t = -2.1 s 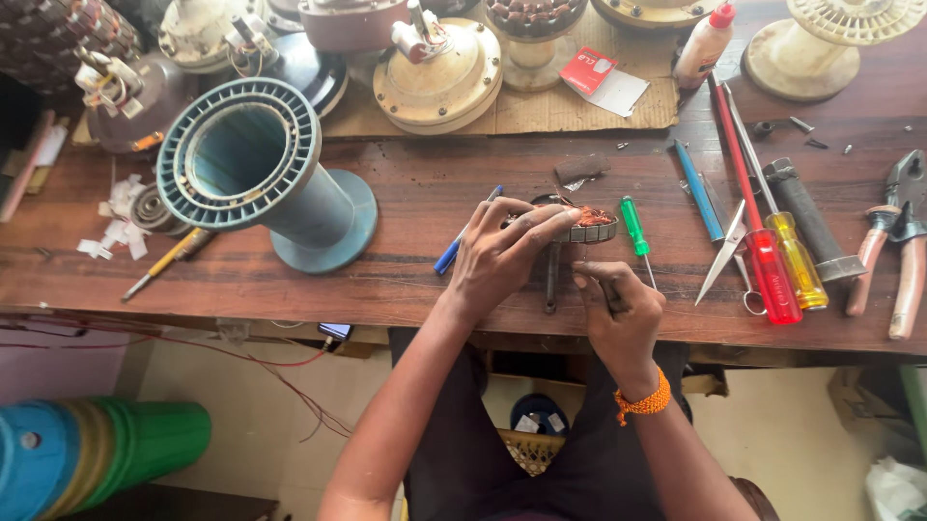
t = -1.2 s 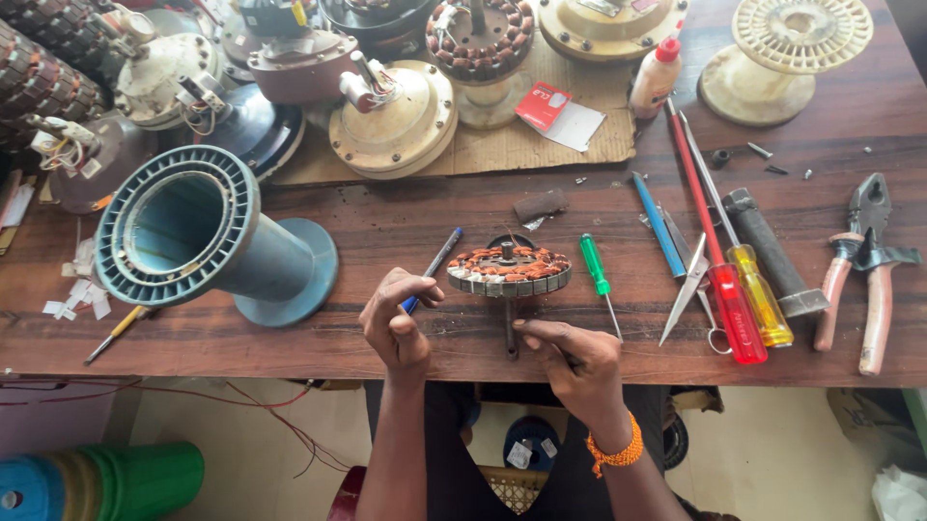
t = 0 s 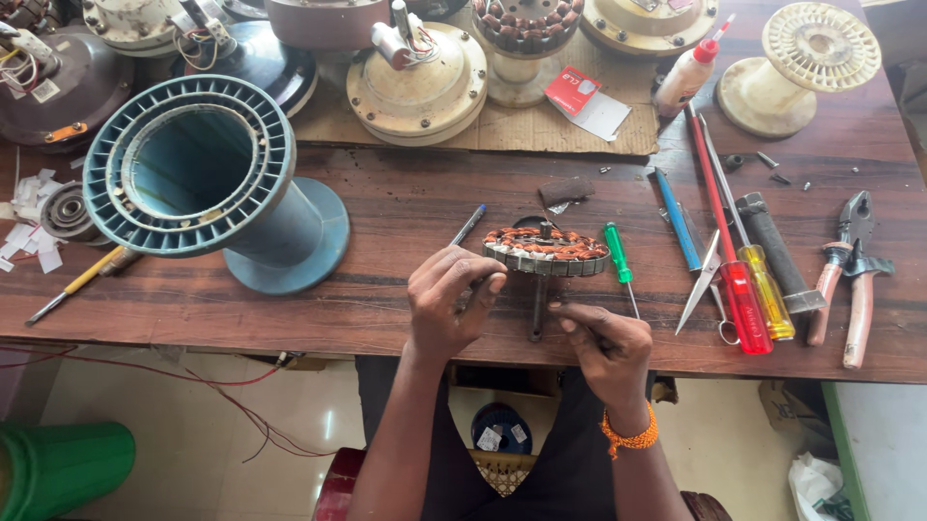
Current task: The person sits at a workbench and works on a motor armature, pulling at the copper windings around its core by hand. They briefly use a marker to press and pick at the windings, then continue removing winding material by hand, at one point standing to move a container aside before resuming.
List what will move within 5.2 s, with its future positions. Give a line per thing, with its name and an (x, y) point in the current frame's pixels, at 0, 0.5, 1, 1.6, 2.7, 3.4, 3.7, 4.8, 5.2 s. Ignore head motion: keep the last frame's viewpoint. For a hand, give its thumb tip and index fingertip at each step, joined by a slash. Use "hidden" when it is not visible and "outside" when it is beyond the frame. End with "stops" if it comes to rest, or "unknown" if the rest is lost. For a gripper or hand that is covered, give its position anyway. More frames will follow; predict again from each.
left hand: (505, 272)/(498, 269) (510, 276)/(503, 274) (483, 277)/(480, 274) (476, 258)/(478, 260) (483, 264)/(471, 263) (529, 302)/(556, 288) (543, 296)/(547, 288) (574, 287)/(579, 236) (577, 282)/(572, 233)
right hand: (566, 318)/(559, 306) (576, 316)/(573, 305) (575, 312)/(574, 299) (571, 301)/(567, 287) (534, 337)/(526, 321) (550, 325)/(541, 309) (564, 319)/(559, 301) (567, 222)/(567, 216) (572, 231)/(573, 220)

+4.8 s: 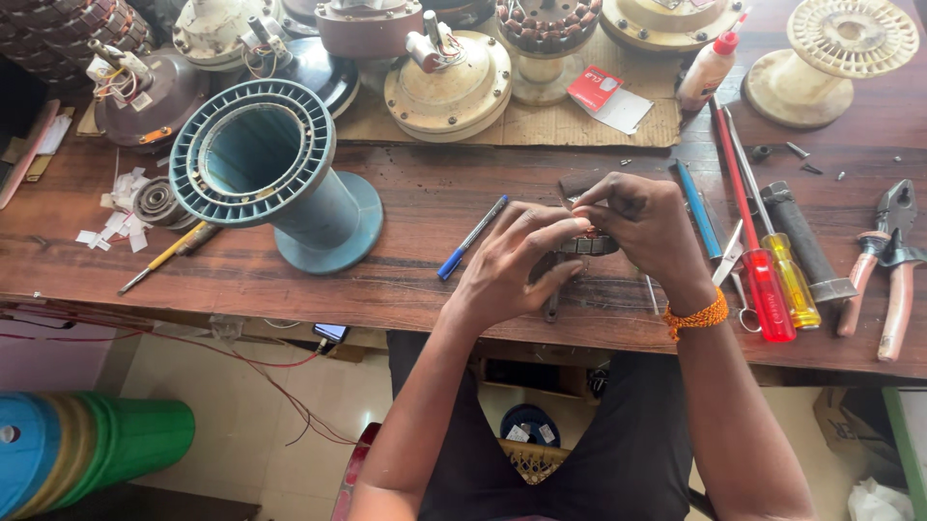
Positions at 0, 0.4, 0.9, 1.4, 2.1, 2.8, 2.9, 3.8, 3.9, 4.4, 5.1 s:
left hand: (581, 270)/(582, 218) (583, 264)/(576, 215) (588, 267)/(583, 226) (592, 258)/(579, 210) (589, 256)/(581, 218) (573, 260)/(579, 222) (567, 261)/(589, 238) (575, 258)/(556, 254) (574, 254)/(555, 253) (573, 250)/(557, 253) (579, 260)/(567, 248)
right hand: (578, 210)/(578, 205) (583, 219)/(585, 209) (581, 212)/(583, 201) (583, 250)/(590, 236) (586, 195)/(594, 189) (586, 289)/(590, 278) (582, 294)/(588, 285) (578, 223)/(583, 215) (575, 217)/(576, 210) (575, 209)/(573, 202) (598, 273)/(597, 266)

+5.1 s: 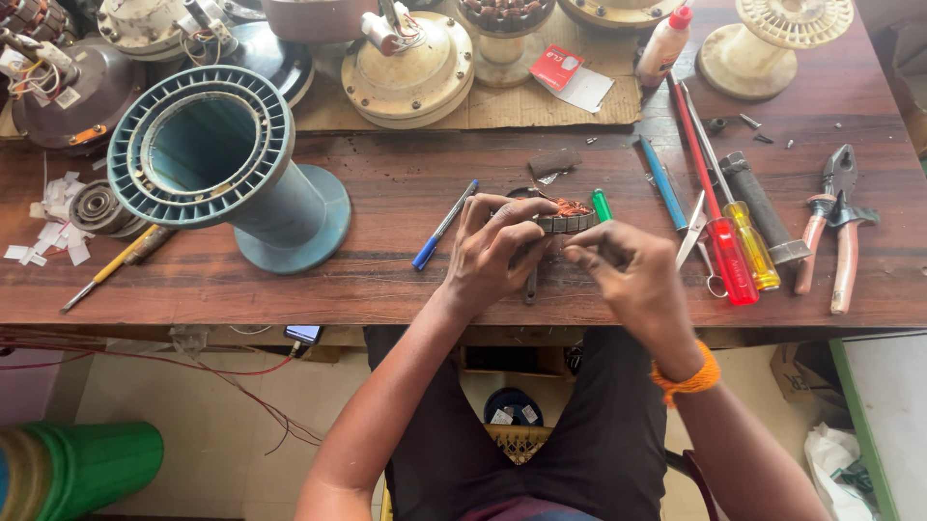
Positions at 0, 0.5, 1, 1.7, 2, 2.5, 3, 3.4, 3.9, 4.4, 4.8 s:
left hand: (552, 241)/(540, 230) (541, 238)/(526, 241) (547, 235)/(529, 233) (553, 247)/(567, 235) (555, 240)/(536, 240) (548, 233)/(529, 235) (552, 238)/(529, 237) (561, 241)/(537, 233) (546, 237)/(534, 243) (543, 231)/(524, 236) (561, 237)/(542, 233)
right hand: (571, 252)/(569, 245) (573, 263)/(574, 252) (550, 198)/(554, 190) (570, 252)/(573, 244) (574, 263)/(577, 252) (546, 195)/(555, 192) (559, 188)/(565, 185) (583, 235)/(585, 230) (569, 266)/(575, 258) (545, 196)/(553, 191) (578, 191)/(581, 187)

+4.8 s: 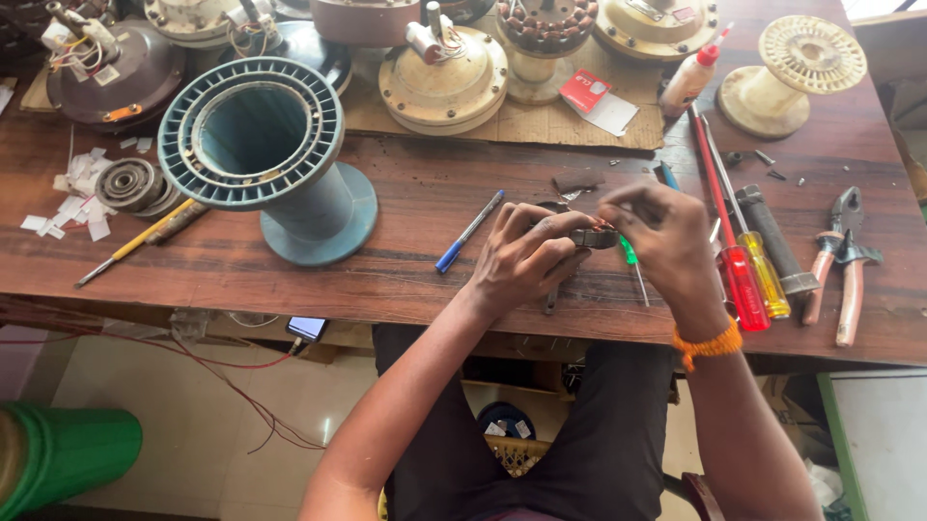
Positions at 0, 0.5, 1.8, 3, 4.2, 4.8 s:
blue-capped permanent marker: (469, 230) (469, 230) (470, 232) (800, 381) (668, 256) (667, 249)
left hand: (583, 253)/(567, 247) (575, 255)/(563, 239) (458, 260)/(443, 237) (477, 300)/(479, 293) (570, 257)/(567, 231) (569, 255)/(564, 231)
right hand: (602, 210)/(604, 206) (599, 251)/(602, 246) (565, 301)/(578, 302) (757, 351)/(759, 326) (596, 256)/(604, 238) (597, 254)/(605, 236)

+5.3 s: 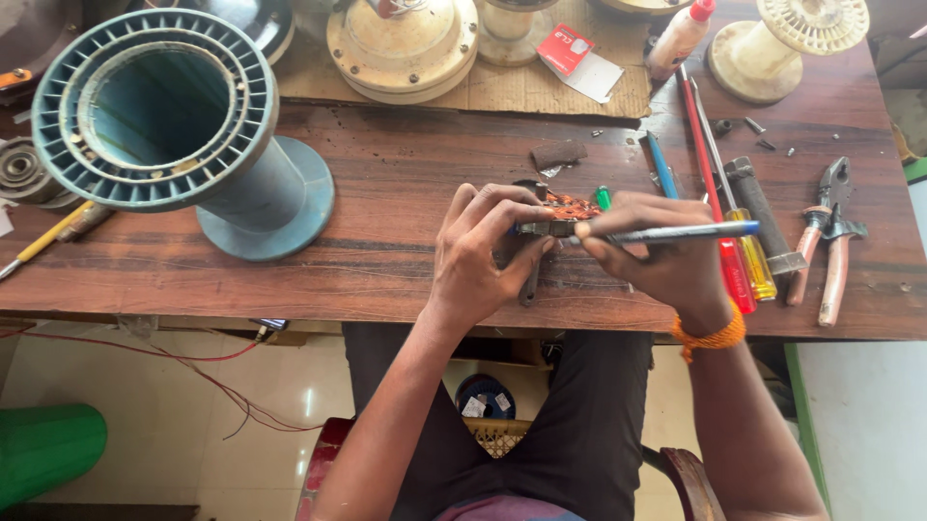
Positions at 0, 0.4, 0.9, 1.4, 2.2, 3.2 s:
blue-capped permanent marker: (663, 233) (615, 319) (547, 296) (540, 321) (354, 206) (371, 207)
left hand: (549, 239)/(545, 212) (448, 266)/(474, 209) (468, 297)/(475, 231) (487, 305)/(486, 236) (310, 227)/(274, 178) (337, 236)/(334, 234)
right hand: (582, 249)/(586, 230) (567, 310)/(560, 286) (500, 321)/(503, 294) (511, 338)/(517, 311) (670, 316)/(652, 320) outside/(903, 180)

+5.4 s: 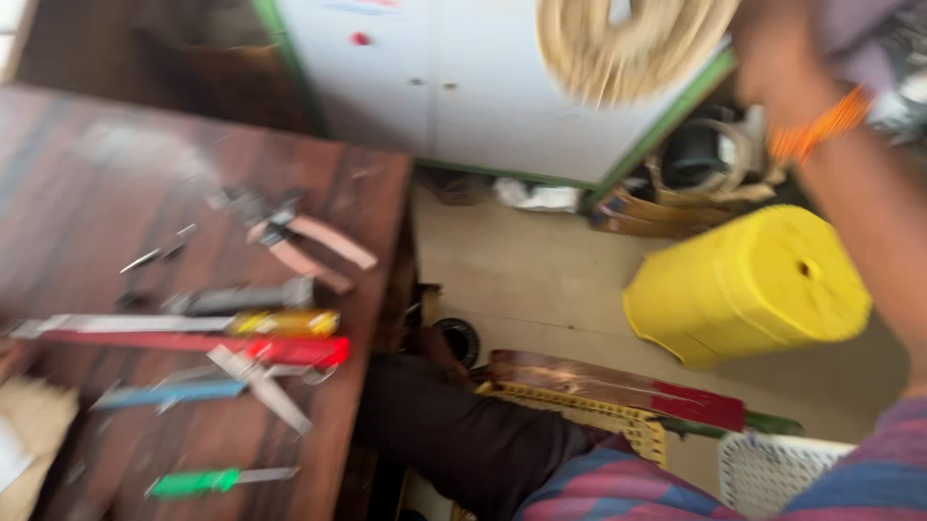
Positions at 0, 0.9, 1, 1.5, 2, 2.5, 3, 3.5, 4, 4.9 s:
cream plastic spool: (634, 32) (731, 106) (737, 111) (761, 130) (761, 130) hidden hidden hidden hidden hidden
off-white coiled strip roll: (702, 153) (702, 153) (702, 153) (702, 153) (743, 158) hidden hidden hidden hidden hidden
left hand: (390, 445)/(385, 441) (473, 345)/(465, 342) (473, 345)/(464, 343) (475, 340)/(464, 338) (486, 325)/(473, 324) (489, 500)/(472, 493) outside outside outside outside

